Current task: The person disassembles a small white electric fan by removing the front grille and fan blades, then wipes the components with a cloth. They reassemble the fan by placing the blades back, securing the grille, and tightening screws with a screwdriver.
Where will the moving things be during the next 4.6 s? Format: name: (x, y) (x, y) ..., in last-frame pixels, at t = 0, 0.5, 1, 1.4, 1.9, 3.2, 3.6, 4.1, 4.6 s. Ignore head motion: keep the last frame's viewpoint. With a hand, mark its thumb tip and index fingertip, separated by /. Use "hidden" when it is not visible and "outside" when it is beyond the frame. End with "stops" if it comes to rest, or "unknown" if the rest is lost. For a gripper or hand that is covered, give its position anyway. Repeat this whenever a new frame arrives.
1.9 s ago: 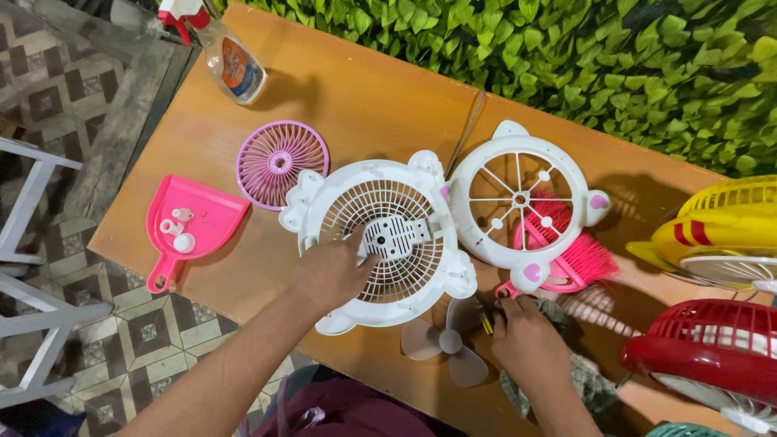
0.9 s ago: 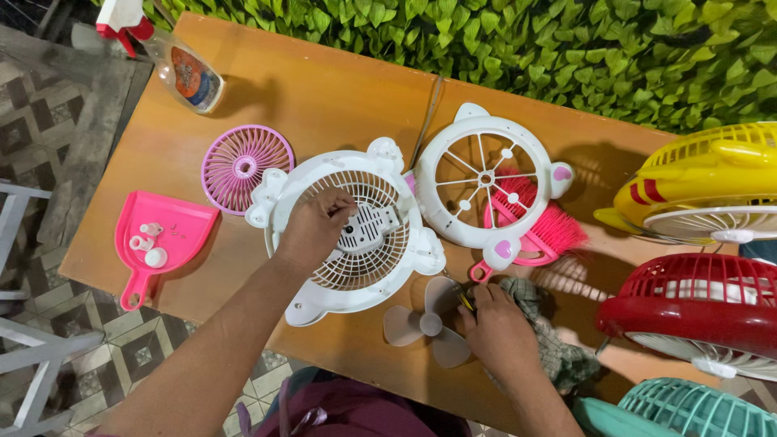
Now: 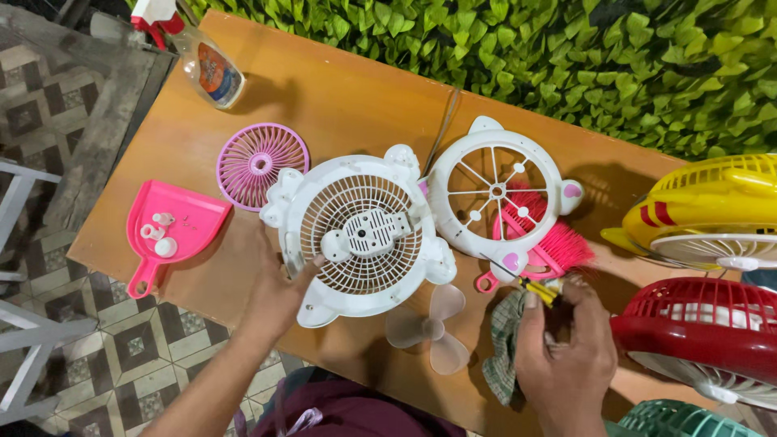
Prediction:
white fan body with rear grille and motor: (359, 235) (351, 235) (352, 234) (350, 235) (355, 238) (354, 238) (355, 235) (361, 224) (345, 224)
yellow and black screwdriver: (534, 288) (356, 204) (348, 200) hidden hidden hidden hidden (557, 344) (484, 346)
left hand: (314, 259)/(265, 224) (312, 268)/(291, 252) (314, 268)/(296, 254) (315, 267)/(298, 256) (317, 267)/(297, 251) (315, 267)/(292, 252) (314, 266)/(290, 246) (307, 237)/(280, 215) (259, 300)/(272, 297)
right hand: (532, 299)/(554, 287) (371, 216)/(379, 189) (367, 214)/(375, 191) (360, 218)/(361, 205) (356, 217)/(355, 193) (360, 214)/(363, 202) (359, 221)/(361, 215) (547, 323)/(560, 316) (478, 346)/(490, 334)

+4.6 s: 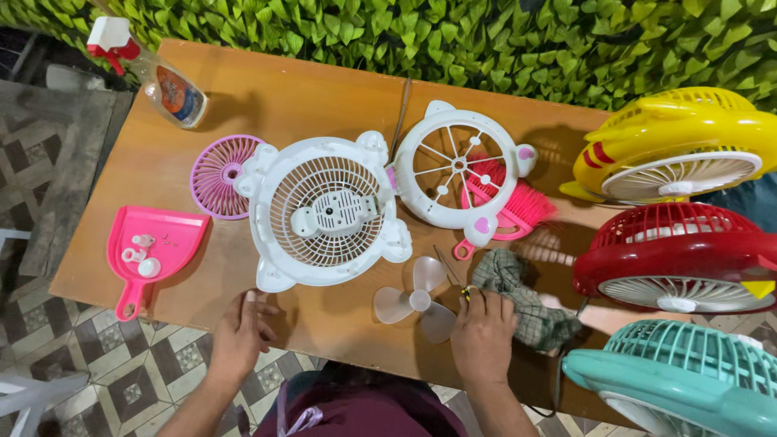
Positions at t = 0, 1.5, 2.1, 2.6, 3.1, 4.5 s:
white fan body with rear grille and motor: (324, 211) (315, 198) (317, 205) (316, 202) (317, 204) (308, 199)
white front grille with pink ears: (459, 165) (459, 165) (459, 165) (459, 165) (459, 165) (302, 173)
translucent three-blade fan propeller: (420, 300) (315, 211) (306, 211) (308, 204) (293, 213) (293, 213)
yellow and black screwdriver: (464, 291) (418, 326) stops
left hand: (251, 292)/(263, 291) (246, 241)/(256, 241) (249, 255)/(256, 258) (249, 250)/(252, 252) (250, 253)/(258, 254) (224, 237)/(243, 233)
right hand: (462, 302)/(472, 289) (317, 223)/(315, 190) (314, 222)/(307, 193) (324, 224)/(320, 199) (303, 263)/(289, 261) (345, 187)/(362, 171)

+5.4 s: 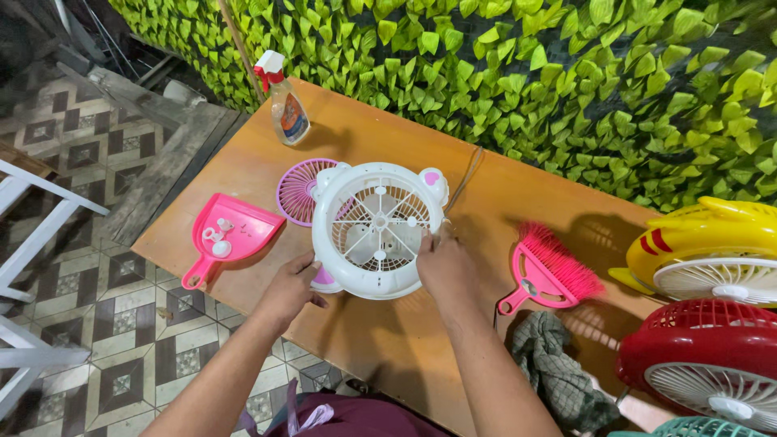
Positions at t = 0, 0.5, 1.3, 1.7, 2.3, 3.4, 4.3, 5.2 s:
white fan body with rear grille and motor: (378, 235) (377, 234) (379, 255) (378, 266) (404, 212) (402, 301) (414, 245) (421, 244)
white front grille with pink ears: (379, 222) (379, 223) (382, 245) (381, 259) (407, 233) (398, 327) (410, 264) hidden
translucent three-blade fan propeller: (379, 239) (379, 237) (382, 254) (383, 261) hidden hidden hidden hidden
yellow and black screwdriver: (495, 322) (495, 322) (495, 322) (495, 322) (495, 322) (495, 322) hidden (489, 360)
left hand: (318, 263)/(329, 256) (321, 265)/(331, 258) (316, 285)/(323, 291) (328, 246)/(331, 248) (351, 232)/(356, 198) (334, 308)/(342, 292) (354, 273)/(360, 263) (230, 249)/(233, 237)
right hand: (427, 237)/(439, 237) (423, 248)/(438, 251) (442, 274)/(431, 288) (451, 265)/(440, 270) (461, 254)/(465, 249) (456, 369)/(471, 323) (469, 277)/(488, 262) (493, 370)/(512, 365)

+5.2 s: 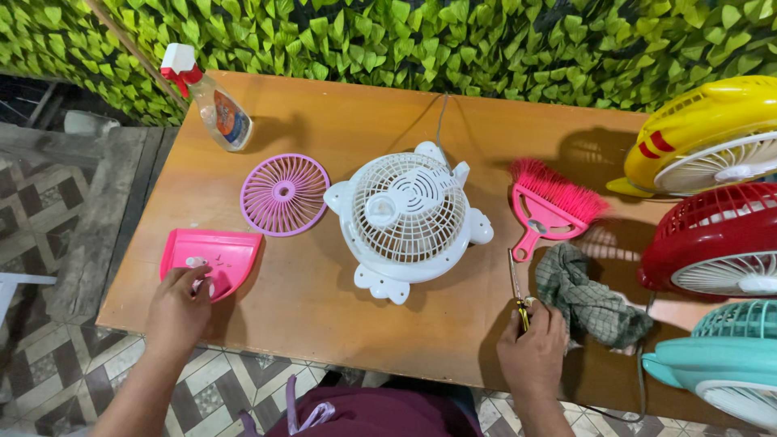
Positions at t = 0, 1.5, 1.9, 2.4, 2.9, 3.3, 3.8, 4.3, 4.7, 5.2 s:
white fan body with rear grille and motor: (406, 216) (406, 216) (406, 216) (406, 216) (407, 209) (417, 208) stops
yellow and black screwdriver: (521, 311) (535, 309) (533, 308) (533, 308) (567, 315) (465, 279) (425, 253) (424, 253) (426, 253) hidden
left hand: (207, 282)/(206, 269) (352, 237)/(350, 229) (346, 236)/(349, 235) (346, 241)/(350, 238) (353, 235)/(363, 249) (371, 249)/(390, 268) (369, 252)/(382, 267) stops
right hand: (516, 314)/(533, 303) (531, 316)/(542, 310) (528, 314)/(540, 308) (527, 314)/(541, 306) (565, 312)/(569, 306) (453, 282)/(459, 274) (415, 260)/(427, 249) (414, 258)/(429, 248) (416, 259)/(430, 248) (389, 260)/(408, 260)

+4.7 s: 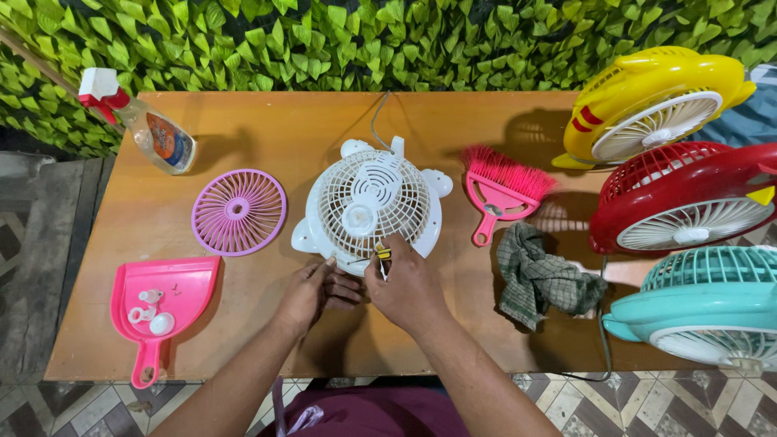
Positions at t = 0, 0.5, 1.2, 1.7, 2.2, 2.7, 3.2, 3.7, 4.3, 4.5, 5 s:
right hand: (373, 260)/(386, 248) (346, 266)/(365, 262) (323, 255)/(343, 248) (332, 261)/(343, 239) (326, 300)/(331, 251) (327, 286)/(337, 253) (333, 285)/(339, 273) (331, 299)/(334, 264) (331, 278)/(337, 264) (326, 279)/(333, 242) (319, 251)/(344, 266)

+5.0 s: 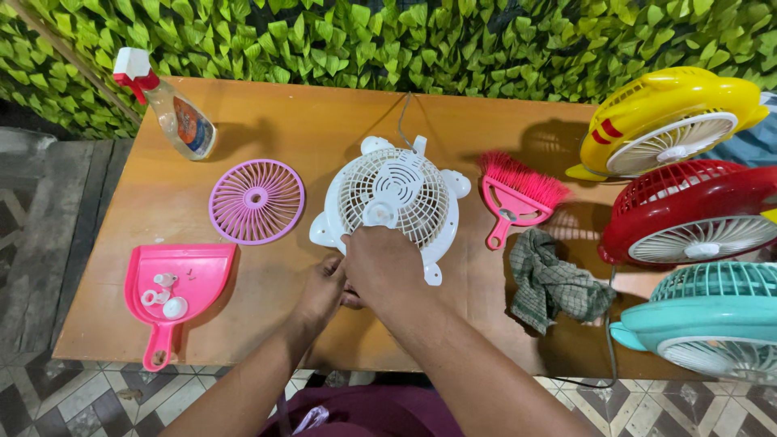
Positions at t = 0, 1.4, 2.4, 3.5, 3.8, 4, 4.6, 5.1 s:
white fan body with rear grille and motor: (391, 206) (412, 203) (412, 203) (412, 203) (412, 203) (412, 203) (397, 207) (396, 208)
yellow and black screwdriver: hidden (511, 288) (515, 260) (438, 292) (441, 297) (444, 293) (465, 238) (460, 234)
left hand: (348, 256)/(355, 268) (191, 280)/(188, 275) (375, 308)/(376, 302) (426, 312)/(425, 285) (428, 322)/(430, 295) (434, 319)/(429, 294) (358, 279)/(364, 292) (372, 281)/(379, 291)
right hand: (344, 242)/(367, 258) (515, 288)/(509, 287) (508, 262)/(513, 266) (430, 303)/(426, 302) (434, 313)/(427, 312) (439, 311)/(435, 309) (441, 239)/(437, 236) (445, 234)/(452, 241)

